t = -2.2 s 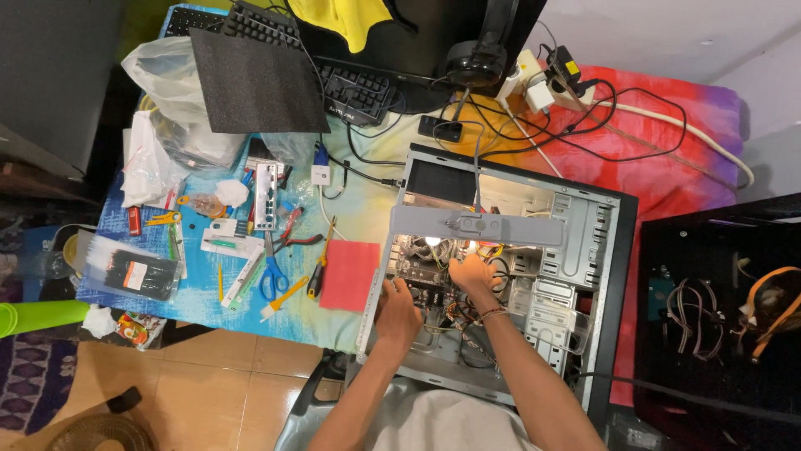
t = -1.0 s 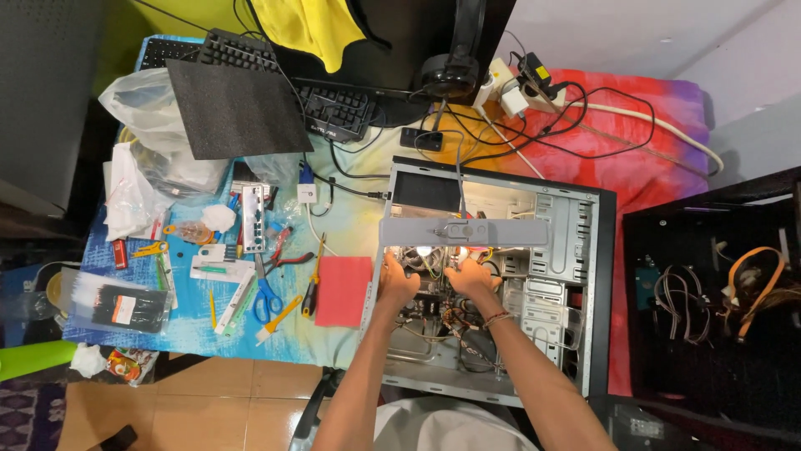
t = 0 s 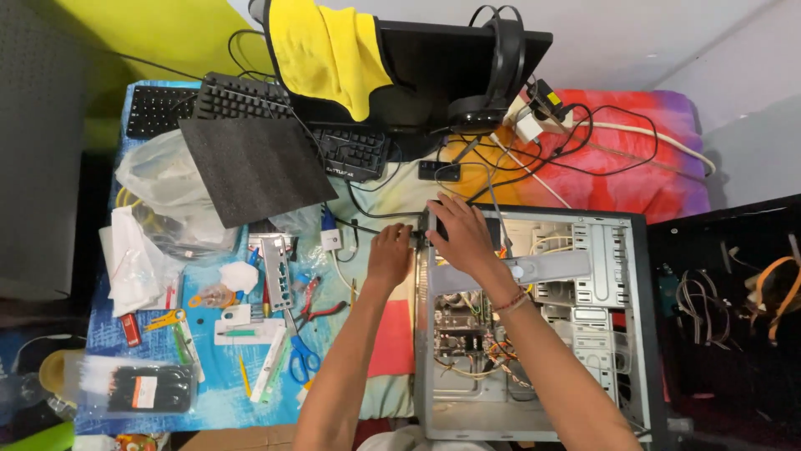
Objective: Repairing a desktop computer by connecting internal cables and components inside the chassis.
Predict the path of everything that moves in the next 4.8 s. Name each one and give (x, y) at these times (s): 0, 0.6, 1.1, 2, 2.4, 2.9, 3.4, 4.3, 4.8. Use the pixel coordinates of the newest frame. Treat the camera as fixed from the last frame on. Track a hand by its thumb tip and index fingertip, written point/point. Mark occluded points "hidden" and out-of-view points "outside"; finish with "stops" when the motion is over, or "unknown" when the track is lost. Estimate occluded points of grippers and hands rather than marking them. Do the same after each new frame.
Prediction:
left hand: (409, 254)/(409, 229) (407, 245)/(422, 230) (416, 244)/(413, 233) (415, 244)/(414, 236) (410, 245)/(409, 231) (410, 244)/(414, 236) (412, 242)/(418, 239) (417, 244)/(418, 241) (430, 318)/(443, 306)
right hand: (431, 232)/(429, 206) (423, 221)/(429, 209) (421, 220)/(430, 209) (422, 222)/(429, 209) (427, 219)/(431, 211) (426, 219)/(426, 208) (428, 220)/(426, 208) (429, 223)/(430, 210) (453, 294)/(451, 293)

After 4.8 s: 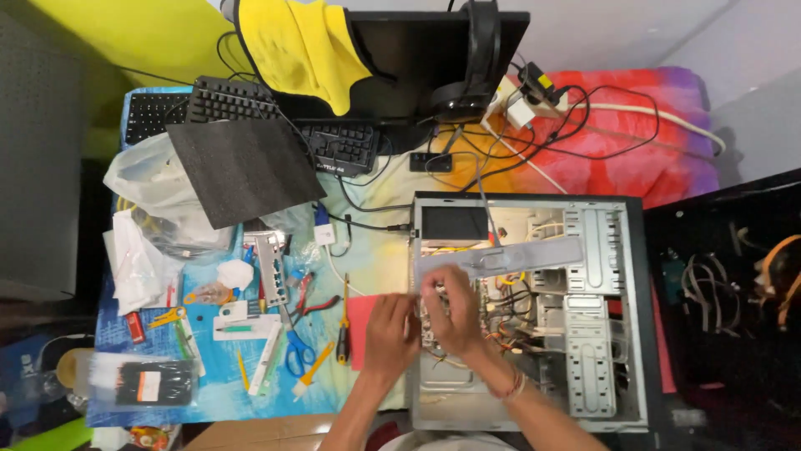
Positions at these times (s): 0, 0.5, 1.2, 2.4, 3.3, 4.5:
left hand: (408, 306)/(420, 293) (466, 301)/(442, 275) (471, 295)/(428, 278) (471, 303)/(424, 293) (464, 326)/(431, 299) (453, 298)/(463, 279)
right hand: (427, 280)/(427, 280) (476, 293)/(485, 279) (472, 277)/(481, 284) (447, 298)/(487, 275) (441, 296)/(472, 274) (458, 285)/(478, 285)

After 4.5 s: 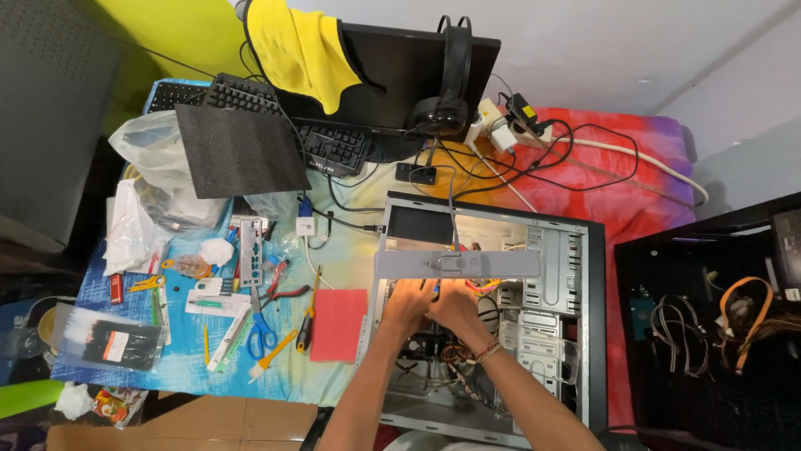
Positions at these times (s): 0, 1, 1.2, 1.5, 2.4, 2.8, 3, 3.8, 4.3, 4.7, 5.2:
left hand: (418, 308)/(428, 289) (419, 311)/(428, 285) (418, 310)/(428, 279) (418, 303)/(424, 273) (414, 307)/(421, 282) stops
right hand: (422, 295)/(443, 298) (599, 244)/(611, 243) (591, 229)/(600, 242) (589, 237)/(579, 247) stops

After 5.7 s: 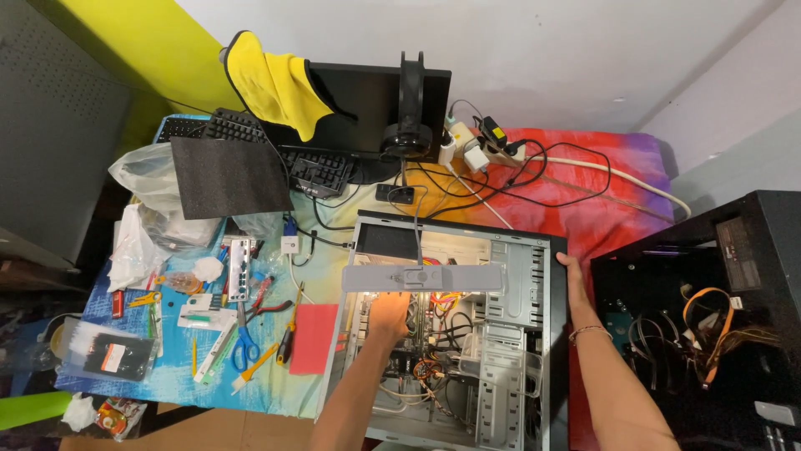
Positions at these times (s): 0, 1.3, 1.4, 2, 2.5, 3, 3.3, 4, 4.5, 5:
left hand: (397, 322)/(405, 293) (373, 324)/(376, 333) (349, 321)/(351, 319) (308, 316)/(315, 310) (381, 372)/(386, 366) (392, 316)/(389, 310) (390, 313)/(389, 309) (397, 308)/(395, 309) (400, 318)/(397, 318) (396, 329)/(396, 313)
right hand: (551, 252)/(547, 256) (483, 252)/(485, 234) (474, 259)/(471, 245) (423, 310)/(412, 307) (436, 316)/(439, 316) (438, 306)/(433, 315) (440, 306)/(438, 318) (435, 307)/(435, 316) (437, 309)/(441, 319) (403, 307)/(417, 318)

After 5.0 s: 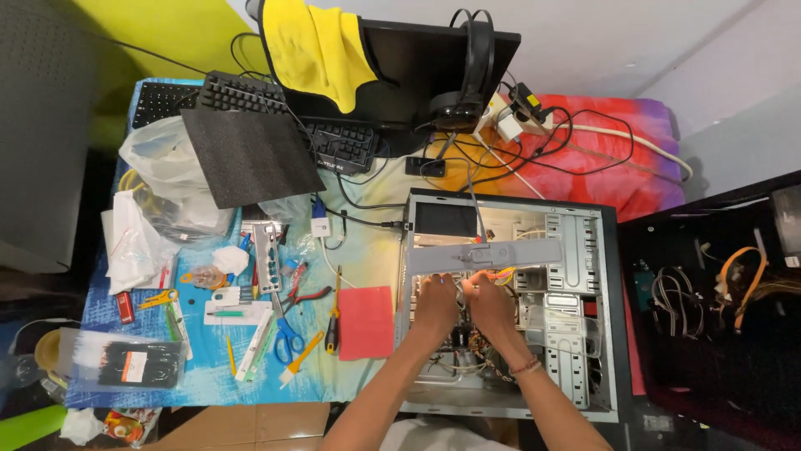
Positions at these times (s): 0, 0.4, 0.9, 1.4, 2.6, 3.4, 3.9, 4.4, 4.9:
left hand: (448, 306)/(445, 290) (390, 279)/(399, 271) (394, 237)/(390, 229) (398, 234)/(396, 241) (391, 249)/(388, 231) (463, 337)/(460, 339) (470, 337)/(468, 340) stops
right hand: (464, 285)/(475, 294) (424, 252)/(431, 267) (403, 186)/(411, 194) (406, 183)/(411, 193) (401, 196)/(405, 192) (481, 361)/(481, 367) (475, 348)/(479, 361) (470, 349)/(476, 353) (473, 356)/(477, 365)

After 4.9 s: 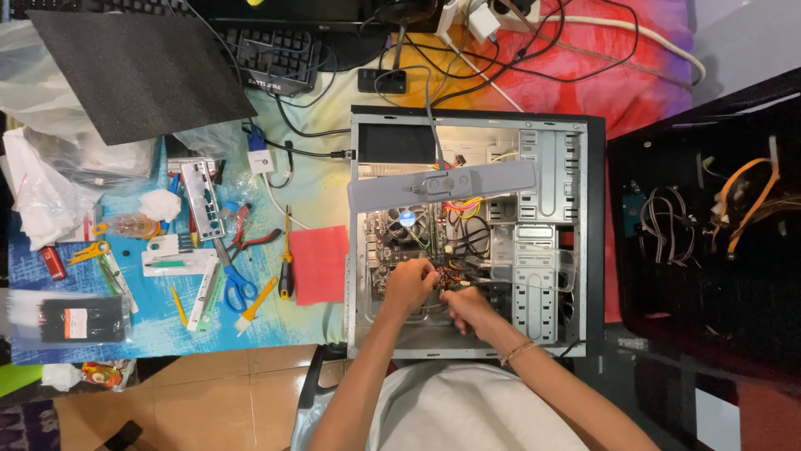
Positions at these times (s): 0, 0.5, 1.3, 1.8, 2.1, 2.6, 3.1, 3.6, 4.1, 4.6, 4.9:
left hand: (436, 276)/(435, 279) (380, 243)/(381, 250) (388, 169)/(387, 175) (418, 247)/(422, 209) (402, 243)/(411, 206) (396, 246)/(400, 222) (394, 247)/(399, 230) stops
right hand: (441, 296)/(445, 305) (413, 240)/(408, 249) (556, 167)/(556, 157) (582, 134)/(570, 155) (590, 139)/(577, 147) (590, 141)/(577, 147) (586, 140)/(573, 145) (592, 138)/(582, 147) (590, 138)/(579, 146) (592, 138)/(579, 148) (598, 141)/(590, 153)

